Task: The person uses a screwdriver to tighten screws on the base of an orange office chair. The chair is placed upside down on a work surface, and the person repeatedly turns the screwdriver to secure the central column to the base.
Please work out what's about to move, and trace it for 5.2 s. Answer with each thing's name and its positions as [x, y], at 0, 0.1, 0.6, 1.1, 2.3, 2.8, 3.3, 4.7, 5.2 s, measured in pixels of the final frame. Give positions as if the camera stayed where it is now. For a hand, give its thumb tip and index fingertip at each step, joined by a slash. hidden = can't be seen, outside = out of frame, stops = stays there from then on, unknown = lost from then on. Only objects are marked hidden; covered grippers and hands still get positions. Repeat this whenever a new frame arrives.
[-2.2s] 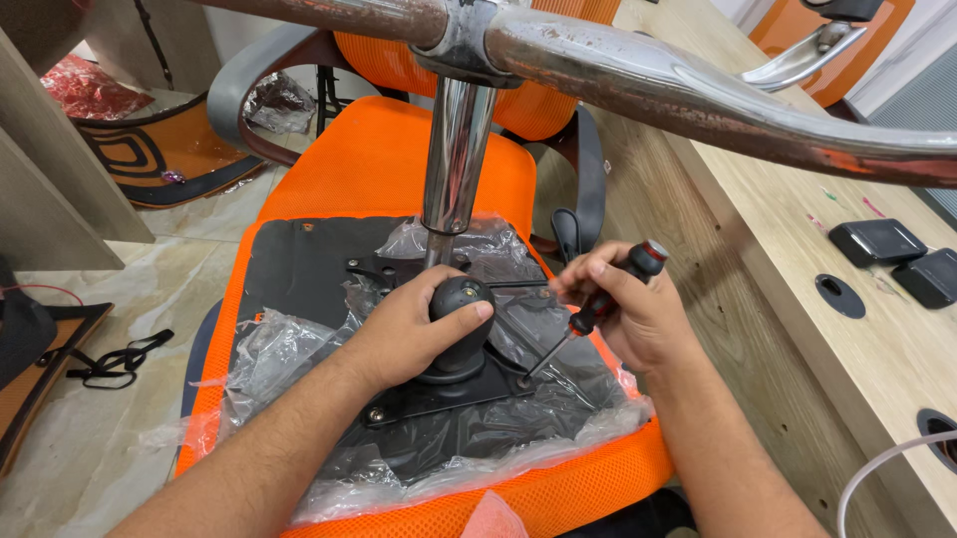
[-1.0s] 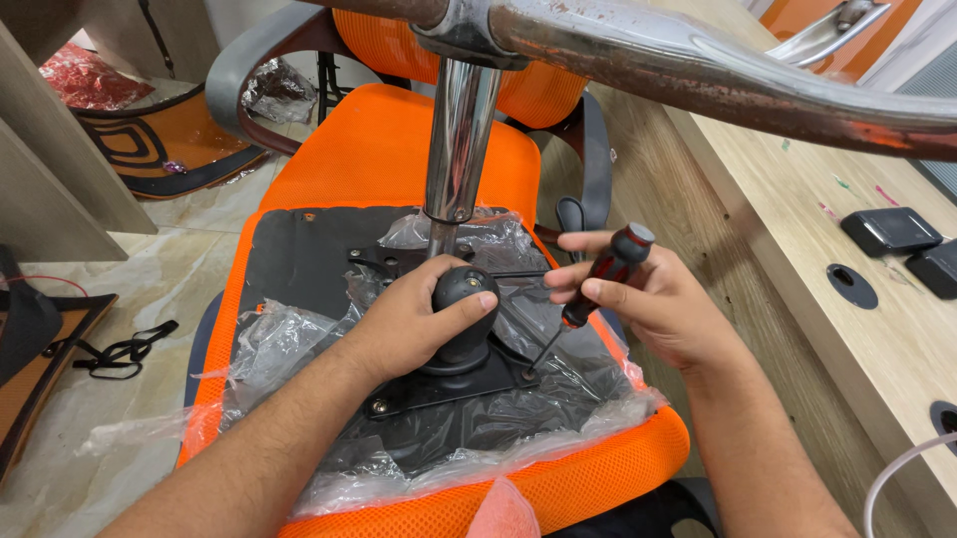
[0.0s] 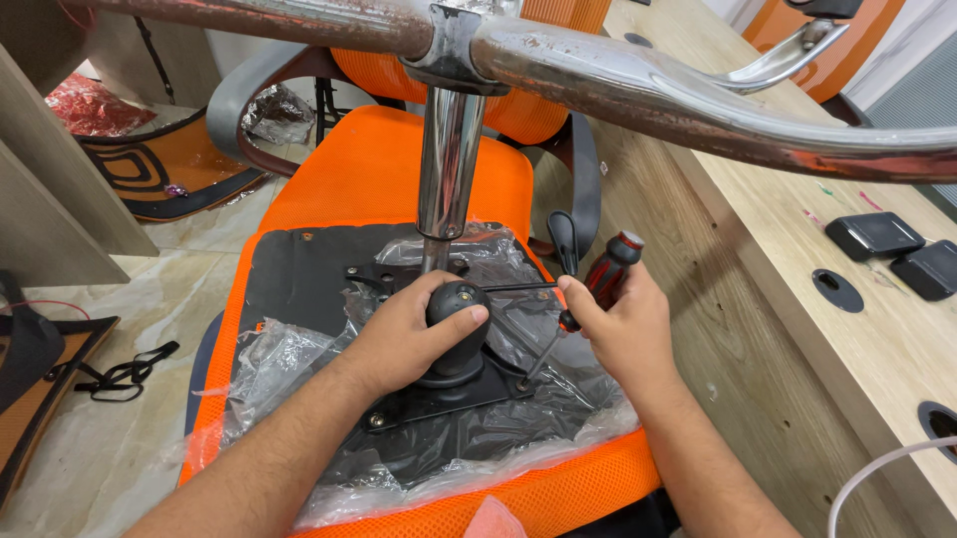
red and black screwdriver: [588, 299] [584, 301] [583, 299] [586, 303] [583, 307] [578, 306] [566, 303] [585, 309] [575, 303]
left hand: [482, 315]/[467, 297] [479, 317]/[467, 297] [480, 316]/[467, 296] [481, 316]/[468, 297] [480, 318]/[467, 299] [481, 317]/[467, 300] [480, 318]/[467, 301] [491, 325]/[470, 261] [503, 401]/[491, 394]
right hand: [568, 286]/[596, 289] [560, 288]/[586, 280] [555, 294]/[579, 290] [581, 310]/[583, 282] [557, 282]/[565, 289] [572, 233]/[585, 267] [588, 232]/[567, 279] [615, 231]/[602, 269] [625, 250]/[584, 258]

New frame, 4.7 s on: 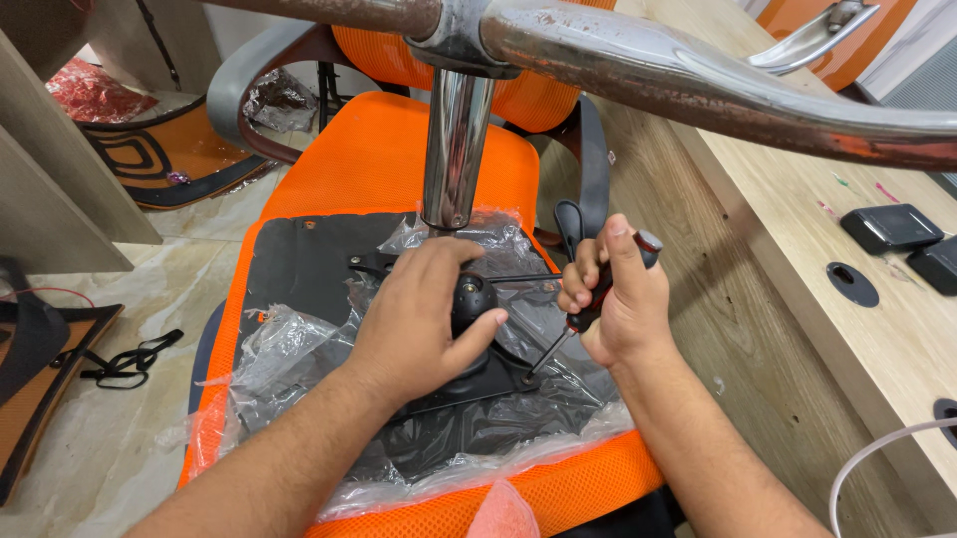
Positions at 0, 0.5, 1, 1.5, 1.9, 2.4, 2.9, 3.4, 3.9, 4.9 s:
red and black screwdriver: [592, 300] [582, 294] [586, 294] [569, 289] [563, 292] [565, 290] [565, 288] [569, 282] stops
left hand: [497, 316]/[476, 250] [507, 392]/[496, 385] [507, 411]/[500, 401] stops
right hand: [624, 221]/[610, 260] [635, 241]/[591, 249] [641, 218]/[595, 264] [633, 214]/[575, 254] [631, 236]/[561, 242] [607, 237]/[568, 242] [609, 231]/[570, 243] [626, 224]/[570, 248] [614, 229]/[557, 250] [628, 221]/[566, 251]

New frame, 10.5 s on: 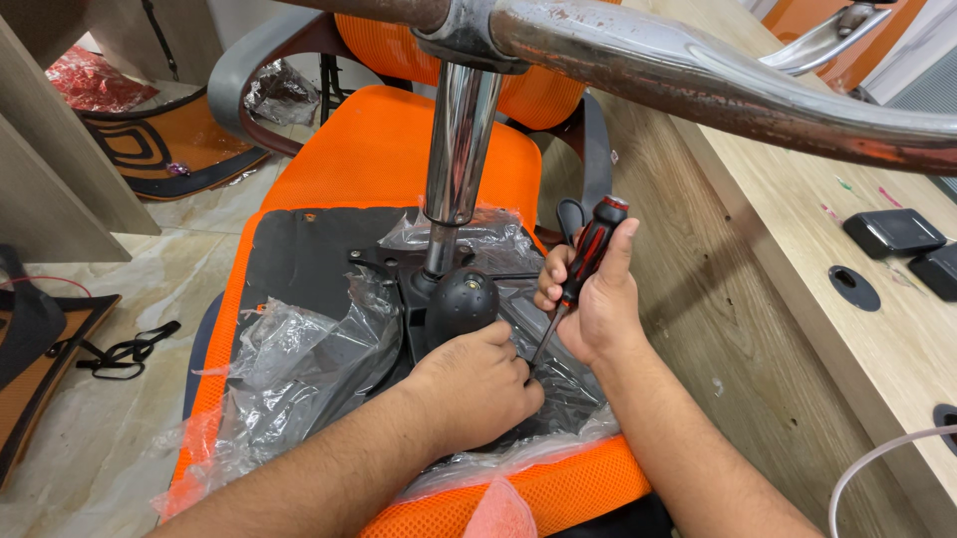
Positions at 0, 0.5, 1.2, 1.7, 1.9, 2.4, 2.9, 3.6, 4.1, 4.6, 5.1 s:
red and black screwdriver: [580, 273] [580, 273] [563, 272] [564, 271] [576, 273] [572, 269] [569, 266] [572, 267] [551, 260] [545, 260] [553, 261]
right hand: [642, 220]/[574, 242] [647, 221]/[579, 249] [612, 224]/[558, 242] [616, 220]/[554, 242] [625, 218]/[572, 241] [615, 224]/[555, 239] [613, 222]/[555, 255] [615, 230]/[565, 249] [584, 230]/[536, 243] [567, 241]/[548, 235] [586, 231]/[533, 242]

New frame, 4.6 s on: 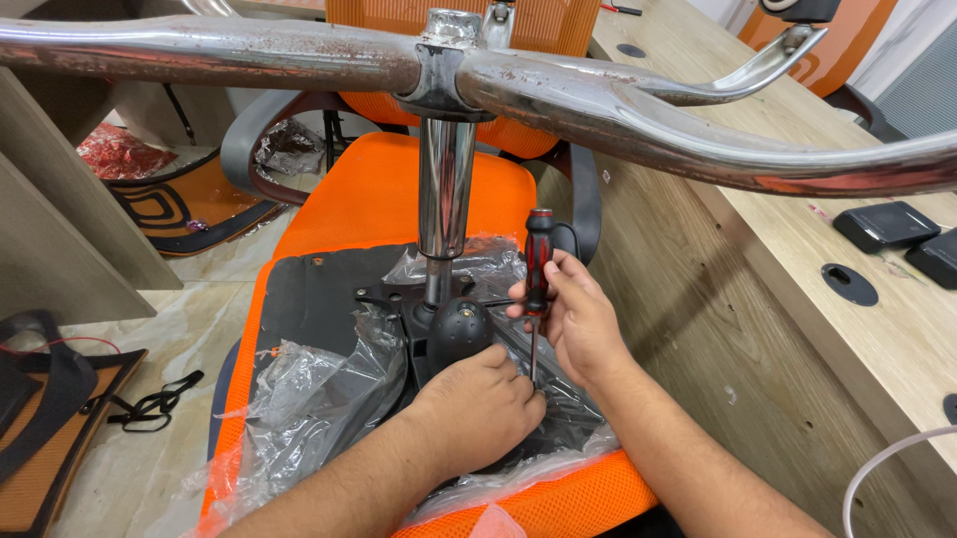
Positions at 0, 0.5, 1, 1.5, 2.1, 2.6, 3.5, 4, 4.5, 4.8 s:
right hand: [554, 265]/[537, 260] [572, 254]/[524, 268] [572, 254]/[525, 274] [555, 262]/[520, 269] [558, 264]/[522, 271] [569, 254]/[534, 267] [539, 269]/[512, 268] [561, 260]/[522, 276] [573, 254]/[535, 262] [575, 257]/[546, 261]

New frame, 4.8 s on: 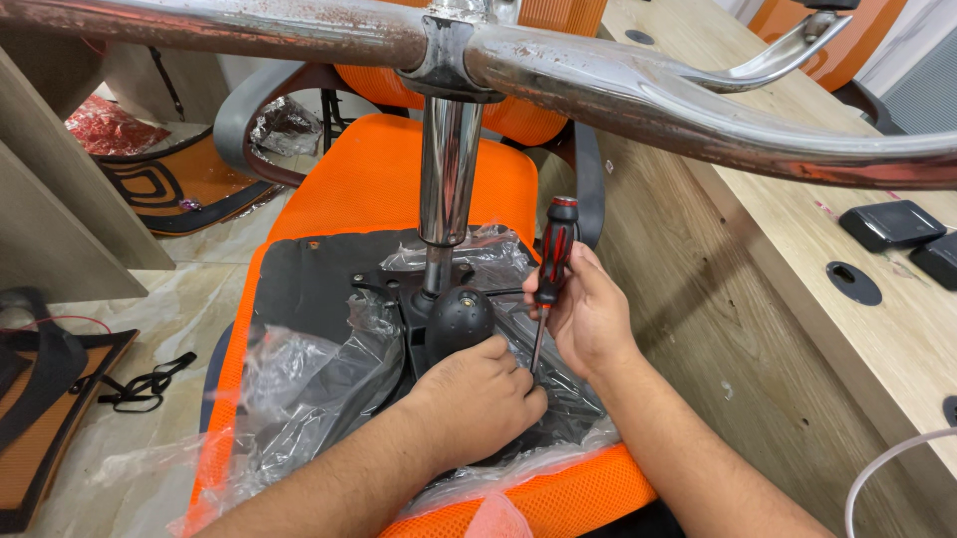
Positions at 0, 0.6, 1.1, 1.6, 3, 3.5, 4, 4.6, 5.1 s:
red and black screwdriver: [550, 275] [556, 276] [557, 276] [555, 275] [551, 276] [555, 274] [552, 275] [564, 278] [574, 283]
left hand: [511, 418]/[511, 403] [511, 418]/[511, 406] [511, 419]/[511, 409] [510, 420]/[507, 410] [510, 419]/[510, 406] [512, 418]/[517, 399] [512, 415]/[527, 390] [512, 416]/[522, 391] [510, 418]/[513, 398]
right hand: [582, 247]/[551, 251] [589, 243]/[541, 252] [592, 238]/[544, 255] [592, 238]/[535, 258] [551, 267]/[542, 253] [567, 259]/[543, 252] [571, 272]/[538, 247] [568, 273]/[548, 260] [557, 277]/[551, 264]

